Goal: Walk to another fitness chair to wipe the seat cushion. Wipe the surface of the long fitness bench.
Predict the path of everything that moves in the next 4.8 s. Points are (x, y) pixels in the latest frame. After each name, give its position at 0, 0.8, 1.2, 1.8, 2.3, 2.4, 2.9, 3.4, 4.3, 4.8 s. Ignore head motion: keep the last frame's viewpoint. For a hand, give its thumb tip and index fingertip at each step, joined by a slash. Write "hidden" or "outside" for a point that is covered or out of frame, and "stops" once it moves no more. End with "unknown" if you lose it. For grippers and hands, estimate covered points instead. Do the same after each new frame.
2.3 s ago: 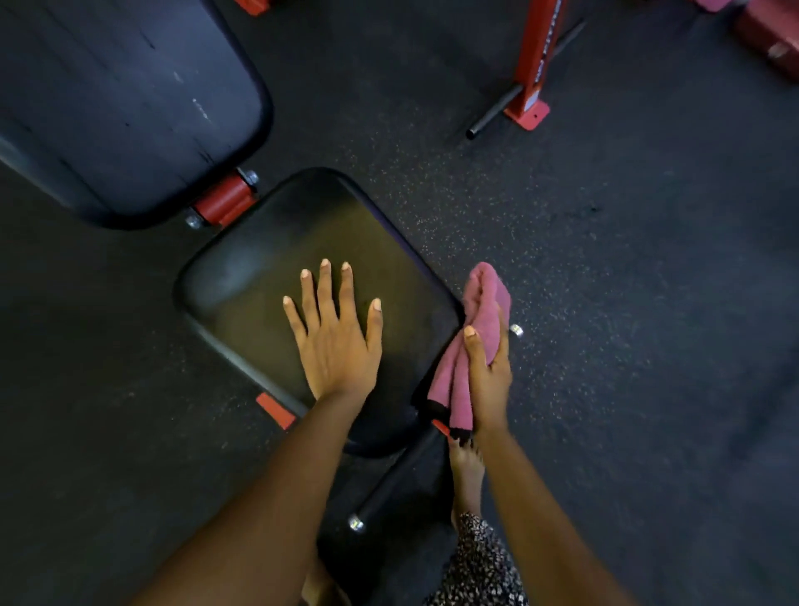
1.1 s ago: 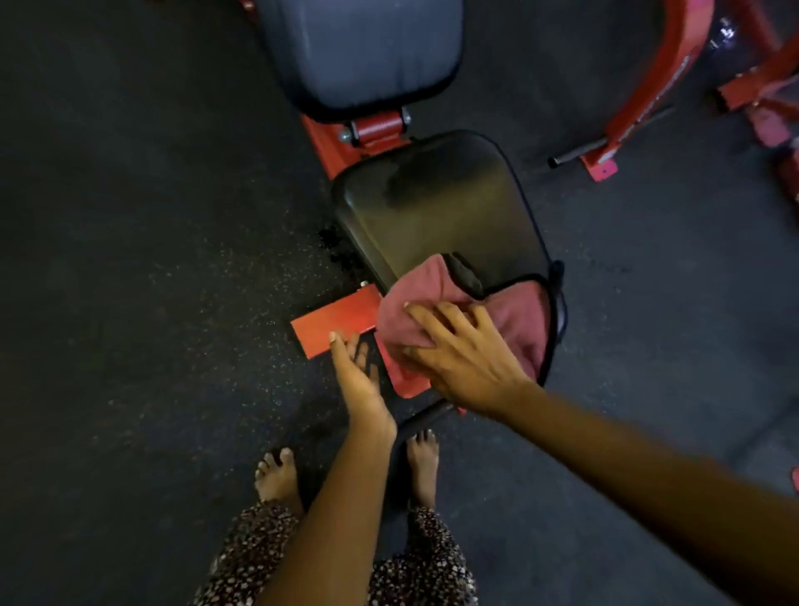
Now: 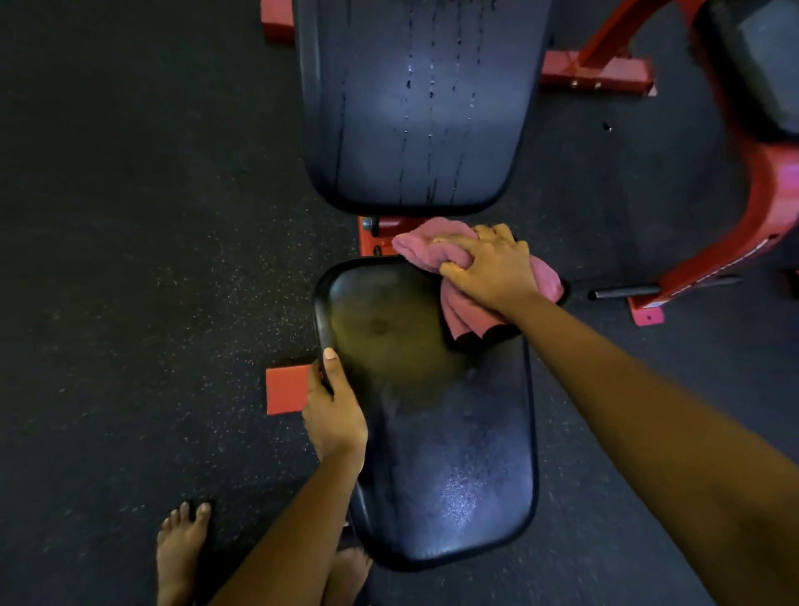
pink cleaning cloth: (472, 277) (540, 411) (516, 510) outside outside outside (331, 131) outside hidden outside
left hand: (323, 349)/(337, 353) (330, 358)/(327, 354) (354, 401)/(352, 397) (178, 447)/(205, 427) outside outside outside outside unknown
right hand: (444, 262)/(443, 237) (542, 393)/(567, 350) (467, 480)/(507, 438) outside/(292, 537) outside outside (342, 96)/(404, 69) outside unknown

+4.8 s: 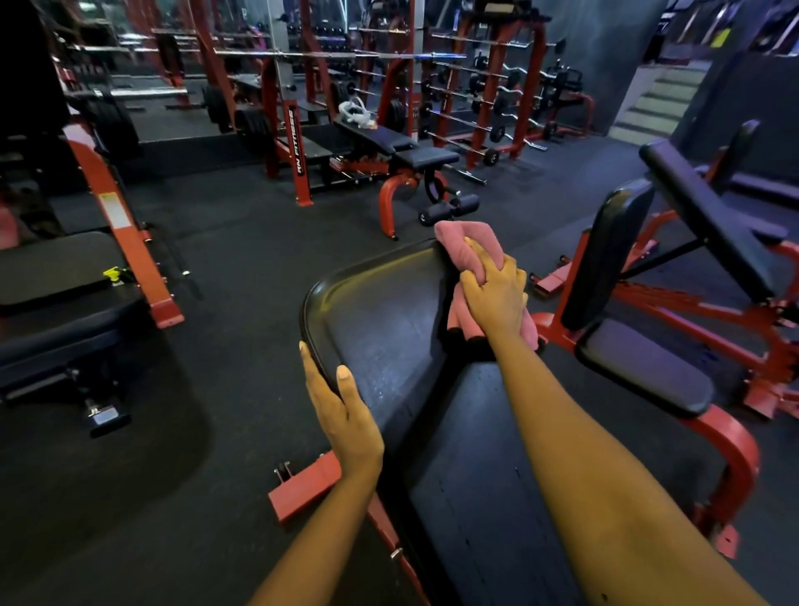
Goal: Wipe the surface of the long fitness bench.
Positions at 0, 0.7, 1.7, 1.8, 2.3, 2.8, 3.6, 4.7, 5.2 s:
pink cleaning cloth: (482, 285) (445, 459) (470, 546) (469, 578) (594, 519) outside outside outside outside
left hand: (341, 367)/(302, 344) (428, 399)/(415, 341) (437, 437)/(454, 395) (437, 463)/(458, 428) (461, 507)/(477, 454) (472, 529)/(474, 483) outside/(554, 593) outside outside
right hand: (468, 273)/(472, 239) (403, 450)/(419, 392) (449, 524)/(474, 472) (442, 549)/(469, 497) (597, 500)/(607, 485) outside/(542, 584) outside outside outside

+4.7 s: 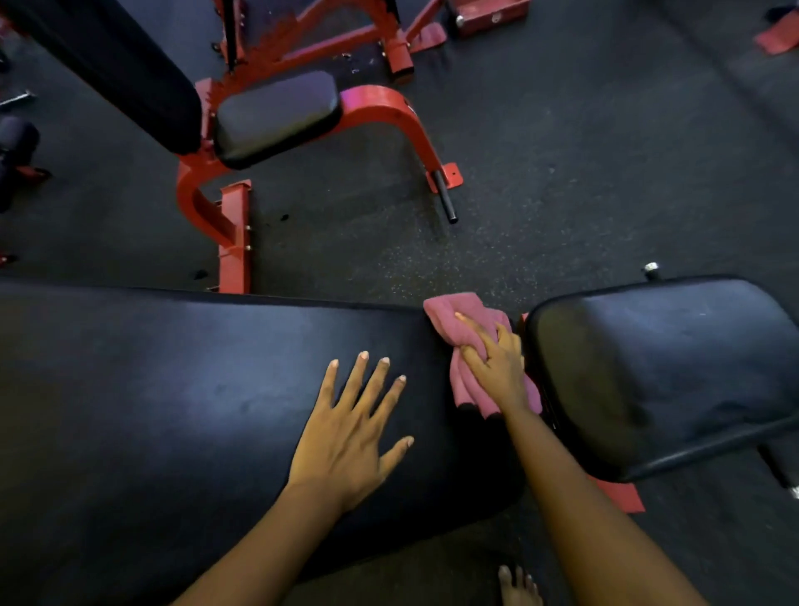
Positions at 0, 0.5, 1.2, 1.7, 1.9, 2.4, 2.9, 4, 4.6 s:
pink cleaning cloth: (478, 352) (494, 353) (507, 441) (513, 408) (526, 452) (484, 516) outside outside hidden
left hand: (406, 438)/(389, 387) (411, 429)/(388, 383) (408, 436)/(391, 380) (407, 437)/(392, 379) (411, 437)/(397, 375) (347, 535)/(347, 454) outside/(118, 566) outside unknown
right hand: (466, 340)/(461, 314) (485, 344)/(499, 322) (498, 431)/(507, 390) (500, 394)/(508, 366) (521, 433)/(537, 416) (489, 503)/(526, 508) (271, 594)/(336, 554) outside unknown

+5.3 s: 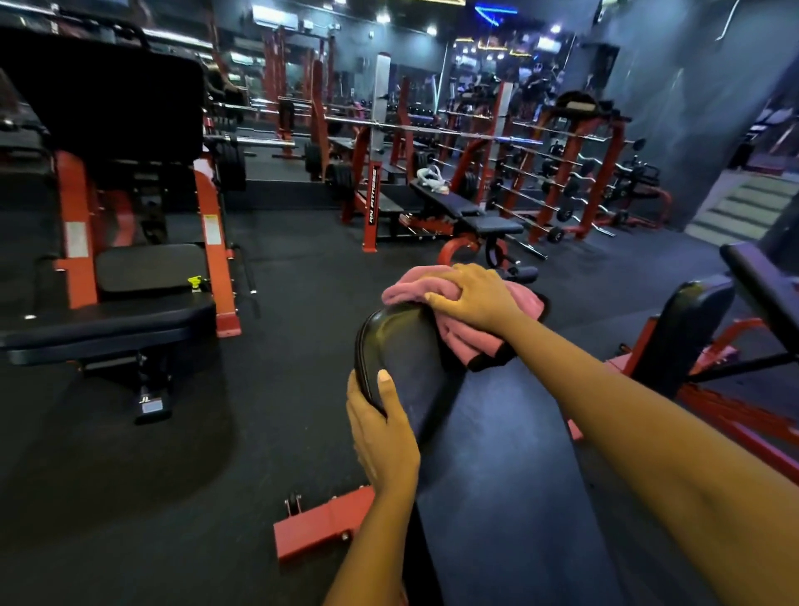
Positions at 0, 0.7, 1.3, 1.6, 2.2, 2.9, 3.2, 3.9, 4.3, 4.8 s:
pink cleaning cloth: (467, 312) (527, 324) (590, 502) outside outside outside outside hidden hidden hidden
left hand: (384, 371)/(355, 366) (524, 437)/(501, 380) (559, 509)/(542, 449) outside/(591, 590) outside outside outside outside unknown
right hand: (423, 293)/(432, 282) (518, 311)/(518, 287) (586, 486)/(594, 452) (626, 582)/(629, 544) outside outside outside unknown

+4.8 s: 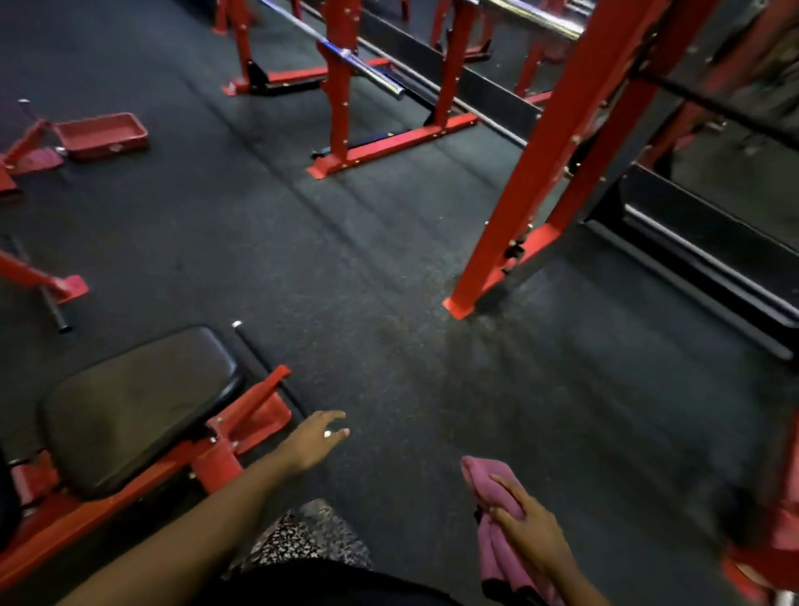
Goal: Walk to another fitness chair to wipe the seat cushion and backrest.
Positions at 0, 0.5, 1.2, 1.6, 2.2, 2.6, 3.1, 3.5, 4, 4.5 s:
pink cleaning cloth: (504, 531) (524, 376) (377, 199) (303, 173) (54, 142) outside outside outside outside outside
left hand: (346, 432)/(342, 415) (374, 341)/(366, 334) (291, 276)/(280, 284) (228, 232)/(219, 241) (38, 222)/(34, 238) outside outside outside outside outside
right hand: (490, 513)/(485, 473) (509, 356)/(504, 336) (365, 198)/(349, 191) (291, 174)/(276, 173) (39, 145)/(5, 142) outside outside outside outside outside

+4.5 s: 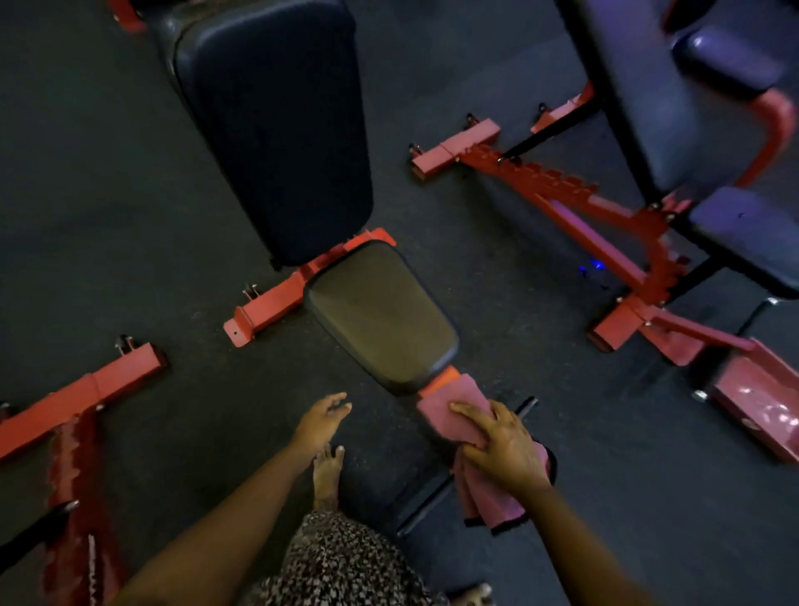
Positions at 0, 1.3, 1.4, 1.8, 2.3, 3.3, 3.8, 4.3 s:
pink cleaning cloth: (484, 450) outside outside (794, 217) (730, 206) (779, 256) outside (761, 200)
left hand: (357, 408)/(354, 398) (705, 242)/(687, 243) (722, 228)/(702, 231) (710, 218)/(689, 229) (689, 225)/(671, 238) (774, 225)/(742, 222) (783, 226)/(771, 217) (769, 236)/(758, 222)
right hand: (472, 451)/(459, 404) outside outside (778, 213)/(763, 193) (717, 210)/(701, 202) (754, 260)/(747, 247) (797, 233)/(795, 224) (761, 194)/(750, 185)

